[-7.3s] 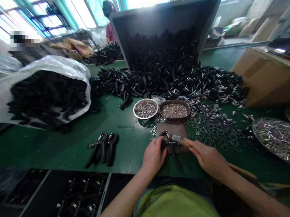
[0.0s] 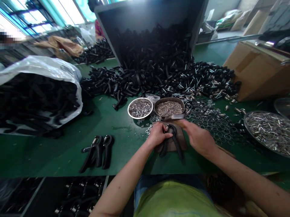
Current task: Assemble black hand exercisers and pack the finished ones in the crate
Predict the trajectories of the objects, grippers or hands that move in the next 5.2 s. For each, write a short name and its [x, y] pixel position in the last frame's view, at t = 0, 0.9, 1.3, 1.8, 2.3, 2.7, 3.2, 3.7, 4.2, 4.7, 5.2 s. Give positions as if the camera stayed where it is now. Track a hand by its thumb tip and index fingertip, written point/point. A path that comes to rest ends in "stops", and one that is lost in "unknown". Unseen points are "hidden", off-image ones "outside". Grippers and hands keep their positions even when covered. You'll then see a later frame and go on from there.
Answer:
wooden-handled hammer: [205, 139] [207, 152] [210, 147] [210, 139] [210, 133] [210, 129] [221, 133] stops
black hand exerciser: [171, 139] [170, 140] [171, 140] [147, 134] [97, 149] [97, 150] [96, 150] stops
black slotted exerciser handle: hidden hidden hidden hidden hidden hidden [122, 99] [112, 102] [138, 126] [137, 126] [154, 146]
small steel spring: hidden hidden hidden hidden hidden hidden hidden hidden [198, 105] [200, 108] [171, 143]
left hand: [171, 135]/[165, 131] [166, 147]/[163, 145] [167, 146]/[163, 145] [139, 141]/[137, 141] [91, 156]/[87, 154] [90, 144]/[88, 142] [120, 96]/[121, 101] [115, 100]/[113, 99] [142, 129]/[143, 128] [146, 127]/[145, 124] [167, 147]/[163, 144]
right hand: [187, 129]/[181, 122] [193, 140]/[185, 133] [187, 137]/[180, 129] unknown

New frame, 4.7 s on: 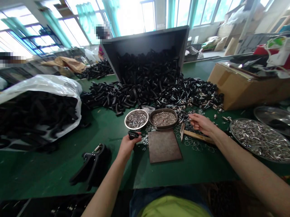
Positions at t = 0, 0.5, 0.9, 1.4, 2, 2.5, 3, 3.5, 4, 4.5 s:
black slotted exerciser handle: [133, 136] [148, 155] [155, 157] [163, 163] [160, 163] [169, 163] [162, 157] [156, 154] [154, 155] [153, 158]
small steel spring: [190, 117] [164, 151] [167, 146] [168, 150] [166, 147] [171, 148] [167, 142] [160, 138] [157, 138] [148, 142]
adjusting screw with black knob: hidden hidden hidden hidden hidden hidden hidden hidden [183, 100] [176, 125]
left hand: [142, 137]/[141, 134] [160, 155]/[157, 152] [162, 154]/[162, 153] [175, 160]/[171, 158] [165, 152]/[168, 156] [169, 147]/[175, 158] [164, 144]/[169, 153] [154, 140]/[163, 148] [150, 139]/[161, 147] [150, 141]/[154, 148]
right hand: [188, 116]/[192, 119] [161, 153]/[161, 150] [165, 149]/[164, 146] [166, 153]/[163, 151] [188, 145]/[188, 147] [171, 150]/[169, 149] [185, 113]/[184, 114] [184, 107]/[184, 105] [185, 99]/[186, 100] [170, 120]/[167, 121]

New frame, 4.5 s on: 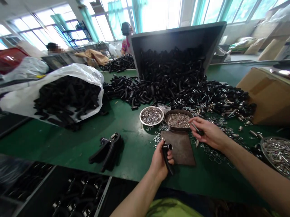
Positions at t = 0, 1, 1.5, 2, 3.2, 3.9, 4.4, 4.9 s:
black slotted exerciser handle: [167, 158] [162, 157] [161, 155] [162, 153] [168, 147] stops
small steel spring: [163, 140] [156, 139] [157, 137] [158, 136] [173, 139] [172, 140] [173, 139] hidden
adjusting screw with black knob: [198, 129] [167, 147] [167, 146] [168, 145] [170, 150] stops
left hand: [165, 141]/[169, 148] [160, 143]/[163, 150] [160, 142]/[163, 148] [160, 140]/[162, 144] [173, 158]/[169, 142] stops
right hand: [191, 123]/[187, 124] [169, 148]/[167, 148] [167, 148]/[165, 141] [169, 144]/[165, 141] [161, 111]/[161, 112] [159, 107]/[159, 108] [157, 109]/[156, 109] [172, 139]/[172, 141]

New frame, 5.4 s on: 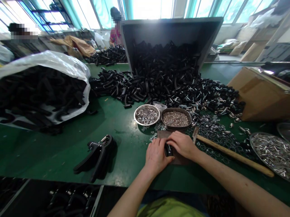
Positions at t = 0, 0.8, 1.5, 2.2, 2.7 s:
black slotted exerciser handle: [168, 150] [159, 145] [165, 153] [168, 153] [168, 153]
small steel spring: hidden [168, 137] [166, 136] [175, 145] [175, 145]
adjusting screw with black knob: [170, 153] [165, 142] [162, 142] [172, 156] [171, 156]
left hand: [172, 158]/[167, 142] [170, 147]/[163, 136] [158, 138]/[166, 143] [174, 163]/[170, 145] [175, 163]/[169, 147]
right hand: [169, 139]/[169, 140] [174, 114]/[173, 114] [172, 142]/[172, 144] [195, 141]/[196, 137] [206, 142]/[199, 136]

